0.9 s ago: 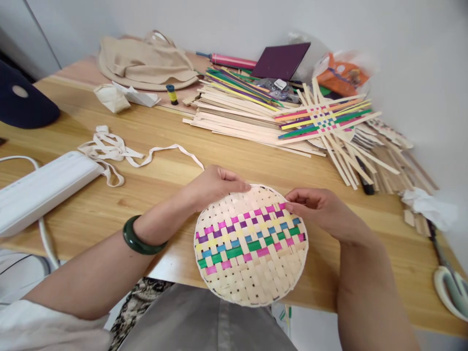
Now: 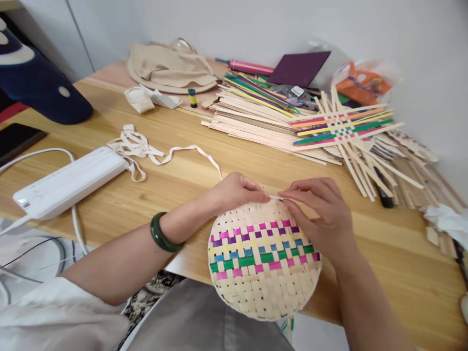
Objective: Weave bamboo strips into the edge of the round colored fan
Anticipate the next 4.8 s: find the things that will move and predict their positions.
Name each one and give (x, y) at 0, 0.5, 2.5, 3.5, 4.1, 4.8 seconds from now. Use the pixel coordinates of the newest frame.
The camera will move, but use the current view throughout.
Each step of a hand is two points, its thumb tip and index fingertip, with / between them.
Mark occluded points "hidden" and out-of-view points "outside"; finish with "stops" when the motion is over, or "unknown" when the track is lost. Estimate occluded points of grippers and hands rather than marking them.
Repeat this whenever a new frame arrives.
round woven bamboo fan with colored stripes: (265, 257) (261, 266) (259, 248) (261, 248) (260, 250) (267, 257)
needle with thin yellow thread: (279, 197) hidden hidden (271, 191) (273, 195) (288, 192)
left hand: (270, 200)/(268, 204) (270, 205)/(269, 210) (263, 194)/(255, 199) (264, 193)/(262, 198) (264, 195)/(261, 200) (271, 199)/(268, 203)
right hand: (288, 199)/(280, 196) (276, 205)/(271, 203) unknown

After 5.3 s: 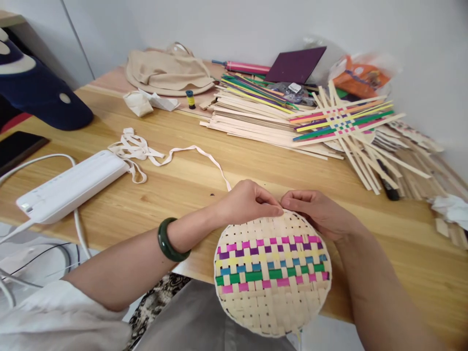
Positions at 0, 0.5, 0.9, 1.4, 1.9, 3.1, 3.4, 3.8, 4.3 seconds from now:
round woven bamboo fan with colored stripes: (273, 271) (276, 267) (274, 260) (276, 266) (276, 266) (266, 255) (267, 253) stops
needle with thin yellow thread: (297, 193) (305, 198) (310, 194) (315, 189) (319, 185) (294, 181) hidden hidden hidden
left hand: (283, 212)/(280, 216) (283, 206)/(279, 211) (277, 199)/(273, 203) (280, 203)/(275, 207) (281, 201)/(276, 206) (271, 197)/(268, 203) (272, 194)/(270, 200) (273, 179)/(275, 186) (270, 183)/(270, 191)
right hand: (282, 203)/(285, 210) (330, 168)/(331, 169) unknown

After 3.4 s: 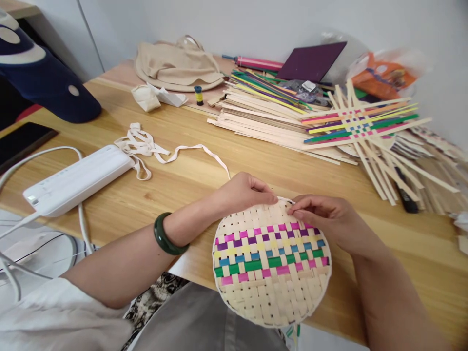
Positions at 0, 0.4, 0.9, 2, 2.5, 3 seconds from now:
round woven bamboo fan with colored stripes: (272, 262) (274, 259) (274, 260) (276, 263) (284, 274) (286, 277)
left hand: (280, 200)/(277, 205) (282, 184)/(284, 191) (279, 188)/(277, 196) (278, 201)/(276, 202) (282, 204)/(280, 207) (283, 205)/(281, 208)
right hand: (296, 214)/(291, 216) (293, 212)/(291, 213) (291, 210)/(289, 212) (302, 199)/(299, 200) (296, 207)/(287, 206) (296, 210)/(287, 209)

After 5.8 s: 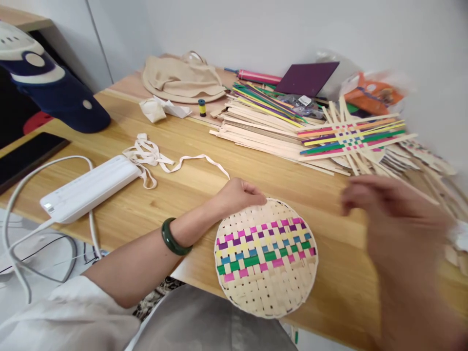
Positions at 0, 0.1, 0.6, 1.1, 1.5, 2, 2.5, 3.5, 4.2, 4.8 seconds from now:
round woven bamboo fan with colored stripes: (265, 257) (266, 258) (266, 259) (265, 260) (267, 269) (267, 264) (282, 277) (275, 276) (278, 278) (273, 276)
needle with thin yellow thread: hidden (285, 195) (276, 201) (275, 203) (275, 205) (275, 206) hidden hidden (314, 201) hidden
left hand: (267, 202)/(265, 205) (267, 202)/(265, 206) (269, 202)/(267, 206) (269, 205)/(267, 209) (270, 210)/(268, 214) (273, 208)/(271, 212) (282, 215)/(280, 219) (279, 214)/(276, 217) stops
right hand: (349, 196)/(342, 185) (297, 198)/(292, 194) (285, 209)/(278, 206) (285, 211)/(278, 209) (280, 213)/(275, 219) (283, 212)/(279, 217) (292, 210)/(284, 215) (369, 186)/(365, 183) (340, 191)/(332, 192) unknown

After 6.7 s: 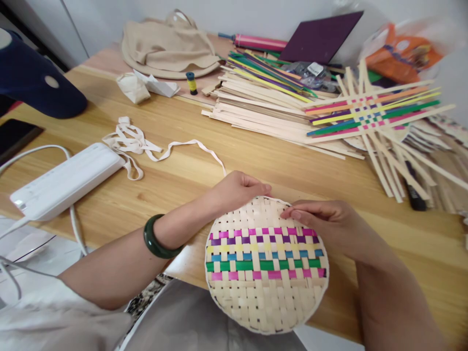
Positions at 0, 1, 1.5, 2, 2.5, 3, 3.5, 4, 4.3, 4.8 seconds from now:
round woven bamboo fan with colored stripes: (267, 264) (269, 262) (275, 266) (278, 274) (282, 275) (282, 276) (284, 277) (286, 279) (286, 279) (290, 284)
left hand: (274, 189)/(272, 203) (271, 196)/(270, 202) (276, 198)/(271, 202) (279, 203)/(275, 207) (280, 204)/(276, 208) (279, 205)/(276, 208) (280, 205)/(277, 208) (281, 205)/(278, 208) stops
right hand: (291, 214)/(282, 218) (288, 207)/(282, 213) (316, 188)/(304, 183) (290, 203)/(287, 208) (290, 207)/(282, 208) (290, 202)/(285, 207) (290, 207)/(282, 211) (290, 204)/(286, 211) (291, 204)/(286, 210) (290, 209)/(285, 212)

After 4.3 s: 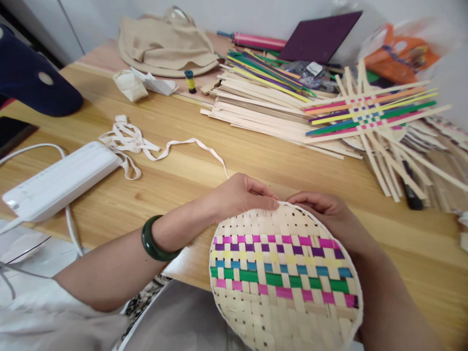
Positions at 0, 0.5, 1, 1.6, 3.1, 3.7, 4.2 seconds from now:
round woven bamboo fan with colored stripes: (286, 279) (289, 283) (294, 292) (292, 284) (268, 253) (264, 246) (271, 251)
left hand: (280, 204)/(277, 208) (281, 207)/(280, 209) (283, 213)/(282, 213) (283, 207)/(280, 209) (270, 194)/(267, 200) (262, 190)/(258, 197) (270, 191)/(267, 198)
right hand: (291, 204)/(285, 210) (290, 209)/(285, 212) (287, 214)/(283, 219) (285, 210)/(287, 211) (366, 193)/(362, 193) unknown

